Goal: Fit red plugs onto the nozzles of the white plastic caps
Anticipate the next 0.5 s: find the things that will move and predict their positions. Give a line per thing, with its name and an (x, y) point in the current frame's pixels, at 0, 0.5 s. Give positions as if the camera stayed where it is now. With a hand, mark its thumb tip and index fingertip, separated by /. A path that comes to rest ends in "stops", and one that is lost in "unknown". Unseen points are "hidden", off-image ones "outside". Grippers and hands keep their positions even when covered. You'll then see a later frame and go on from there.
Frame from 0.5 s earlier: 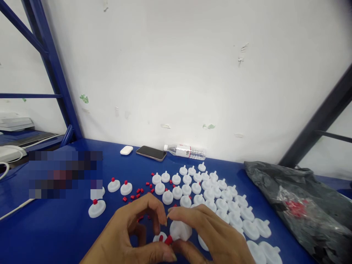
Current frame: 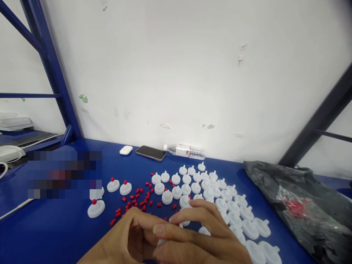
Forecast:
small red plug: (174, 246) (181, 253)
left hand: outside/(184, 253) (158, 221)/(160, 206)

